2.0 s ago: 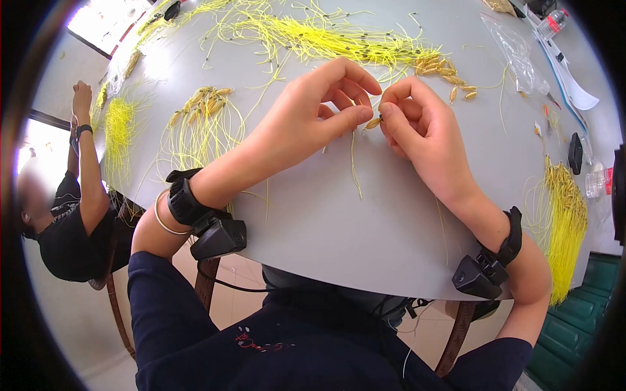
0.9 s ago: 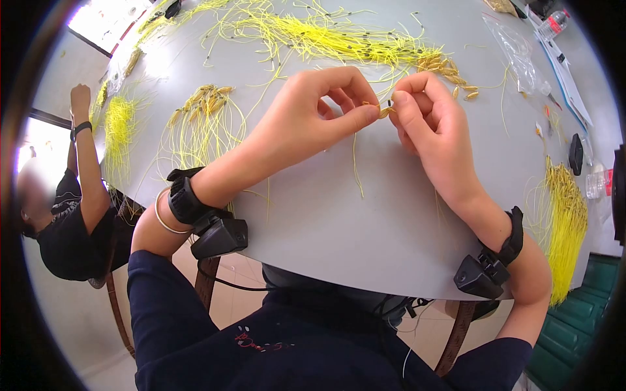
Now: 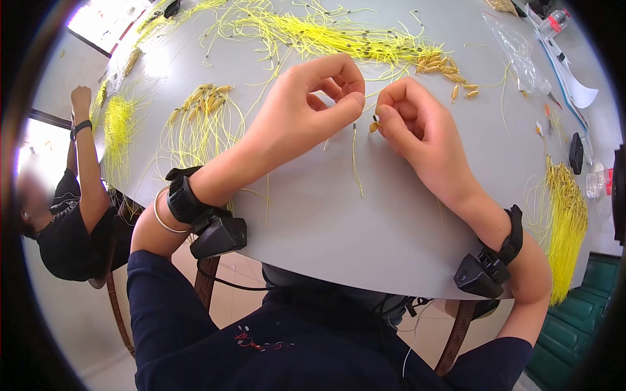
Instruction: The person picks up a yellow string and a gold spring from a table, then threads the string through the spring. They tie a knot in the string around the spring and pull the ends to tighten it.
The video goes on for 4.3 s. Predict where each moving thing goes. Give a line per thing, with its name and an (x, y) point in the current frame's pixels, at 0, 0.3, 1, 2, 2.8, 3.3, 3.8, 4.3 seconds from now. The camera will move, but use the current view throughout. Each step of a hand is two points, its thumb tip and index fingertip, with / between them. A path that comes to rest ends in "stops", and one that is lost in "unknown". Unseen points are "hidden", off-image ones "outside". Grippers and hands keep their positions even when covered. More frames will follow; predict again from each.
gold spring: (374, 126) (376, 123) (378, 115) (375, 140) (351, 159) (362, 147) (366, 141) (366, 136)
yellow string with black bead: (375, 116) (378, 111) (383, 92) (399, 102) (371, 152) (393, 128) (399, 120) (391, 140)
left hand: (364, 100)/(356, 99) (369, 91)/(365, 100) (356, 73)/(369, 50) (382, 128)/(390, 94) (364, 143)/(372, 98) (373, 133)/(364, 99) (374, 123)/(356, 92) (373, 116)/(356, 86)
right hand: (382, 113)/(384, 114) (385, 108)/(388, 112) (393, 98)/(391, 92) (414, 98)/(414, 88) (382, 126)/(385, 109) (390, 125)/(400, 113) (395, 116)/(408, 112) (392, 121)/(401, 115)

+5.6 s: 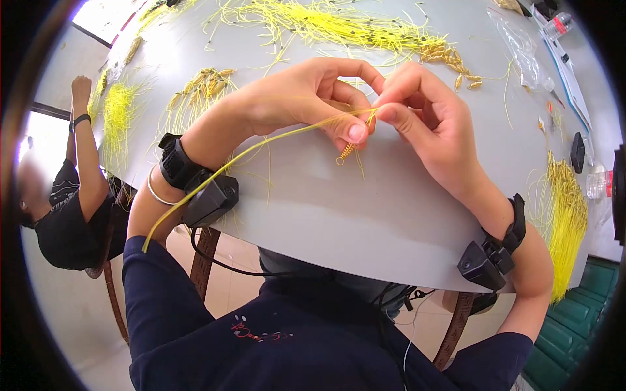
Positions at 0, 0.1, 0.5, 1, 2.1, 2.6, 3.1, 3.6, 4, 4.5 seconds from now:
gold spring: (345, 153) (344, 159) (345, 155) (351, 139) (358, 102) (363, 109) (354, 94) (358, 110) stops
yellow string with black bead: (337, 118) (348, 137) (355, 128) (371, 101) (394, 94) (386, 84) (384, 83) (381, 91) (383, 92) (388, 84)
left hand: (371, 139)/(385, 102) (368, 153)/(385, 106) (372, 141)/(385, 97) (375, 122)/(377, 92) (372, 79)/(373, 71) (378, 83)/(377, 79) (368, 64)/(371, 68) (376, 81)/(378, 79) (379, 85)/(379, 66) (382, 94)/(375, 61)
right hand: (379, 110)/(385, 108) (391, 95)/(396, 96) (373, 128)/(370, 110) (405, 85)/(393, 97) (397, 80)/(380, 58) (384, 96)/(387, 93) (391, 90)/(394, 89) (391, 97)/(392, 96) (389, 89)/(390, 84) (396, 86)/(395, 88)

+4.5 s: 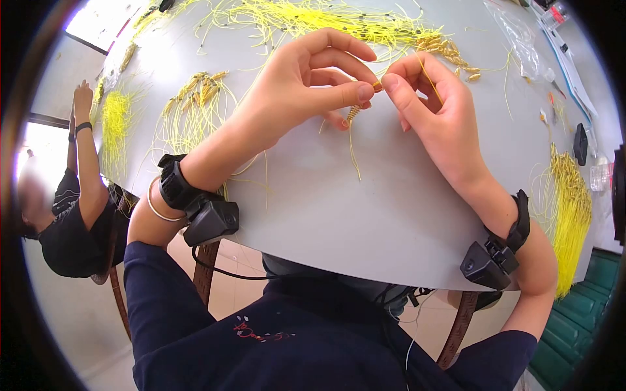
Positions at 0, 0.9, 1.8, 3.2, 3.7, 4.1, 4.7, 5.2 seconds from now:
yellow string with black bead: (381, 80) (385, 95) (381, 94) (376, 104) (375, 102) (377, 104) (373, 103) (376, 110)
left hand: (375, 91)/(367, 57) (368, 86)/(362, 45) (370, 91)/(369, 66) (369, 103)/(367, 71) (361, 97)/(363, 69) (368, 102)/(368, 72) (364, 98)/(370, 65) (357, 96)/(366, 64)
right hand: (390, 82)/(389, 84) (384, 91)/(378, 91) (383, 88)/(383, 88) (384, 111)/(388, 98) (385, 107)/(391, 98) (388, 109)/(395, 99) (386, 118)/(394, 110) (387, 113)/(392, 99)

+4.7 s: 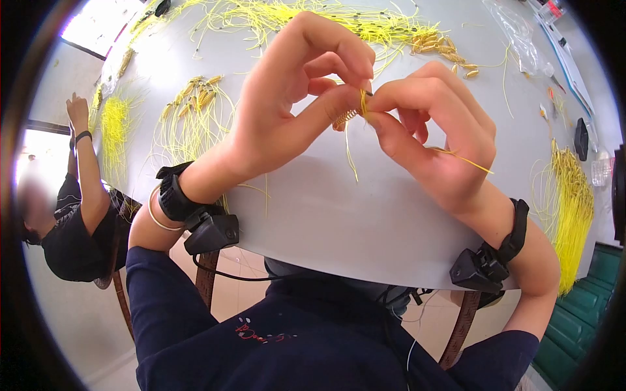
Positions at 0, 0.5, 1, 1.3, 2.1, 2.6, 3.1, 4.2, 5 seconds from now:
gold spring: (344, 118) (345, 122) (344, 119) (346, 118) (347, 121) (342, 113) (342, 118) (340, 150) hidden
yellow string with black bead: (365, 104) (368, 110) (369, 103) (372, 103) (391, 104) (392, 101) (398, 92) (414, 107) (387, 65)
left hand: (355, 98)/(360, 64) (349, 96)/(355, 64) (355, 98)/(352, 65) (351, 96)/(359, 62) (358, 97)/(363, 66) (357, 88)/(362, 59) (359, 96)/(372, 65) (356, 145)/(385, 109) (356, 76)/(354, 93)
right hand: (379, 118)/(386, 110) (380, 113)/(384, 98) (379, 103)/(380, 86) (382, 105)/(381, 94) (393, 88)/(376, 91) (412, 75)/(384, 82) (412, 59)/(392, 49) (486, 36)/(444, 27) (403, 70)/(371, 67)

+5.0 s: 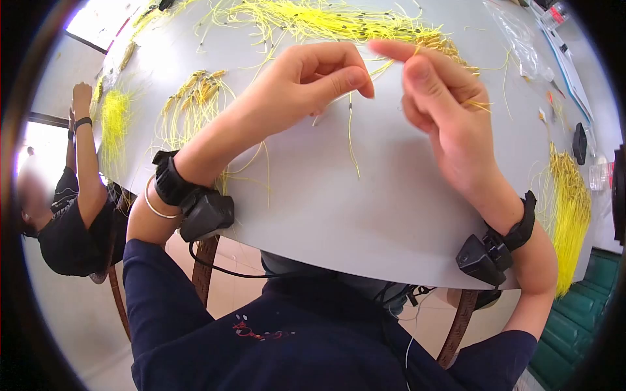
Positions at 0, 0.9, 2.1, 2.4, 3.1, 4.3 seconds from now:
gold spring: hidden hidden (373, 97) (350, 228) (337, 16) hidden
yellow string with black bead: (393, 63) (403, 72) (397, 72) (372, 138) (326, 67) hidden
yellow string with black bead: (350, 113) (350, 113) (350, 113) (350, 113) (349, 110) (365, 80)
left hand: (362, 73)/(359, 90) (369, 82)/(357, 102) (364, 104)/(364, 96) (353, 203)/(374, 197) (342, 26)/(324, 69) (349, 48)/(352, 78)
right hand: (409, 68)/(378, 64) (419, 77)/(454, 102) (392, 85)/(391, 80) (378, 110)/(374, 103) (378, 118)/(365, 107) (403, 69)/(406, 72)

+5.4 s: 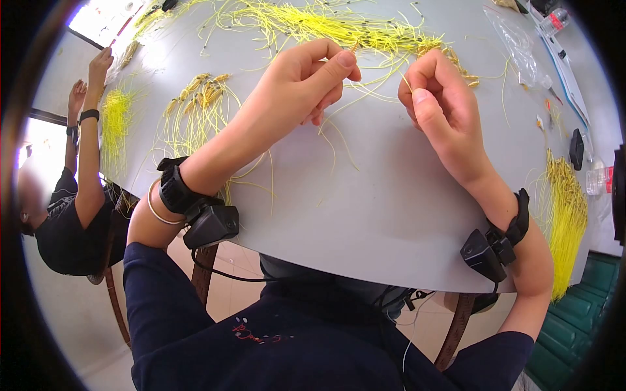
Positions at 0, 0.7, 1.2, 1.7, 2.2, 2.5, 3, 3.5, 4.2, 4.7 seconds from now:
yellow string with black bead: (377, 92) (340, 92) (370, 103) (383, 96) (392, 73) (375, 83) (393, 98) (393, 96) (372, 112) (384, 100)
gold spring: hidden (384, 92) (380, 124) (390, 111) (385, 86) (369, 97) (359, 130) (349, 139) (339, 128) (323, 112)
left hand: (355, 50)/(353, 81) (376, 99)/(366, 102) (372, 86)/(359, 90) (379, 105)/(366, 103) (294, 24)/(337, 22) (364, 70)/(368, 22) (380, 116)/(395, 74) (385, 119)/(390, 101) (378, 104)/(370, 89) (363, 85)/(366, 68)
right hand: (413, 99)/(419, 97) (389, 92)/(388, 87) (378, 113)/(379, 115) (395, 97)/(390, 102) (396, 89)/(398, 73) (393, 104)/(394, 86) (413, 94)/(423, 63) (424, 81)/(436, 52) (391, 88)/(381, 69) (415, 84)/(398, 92)

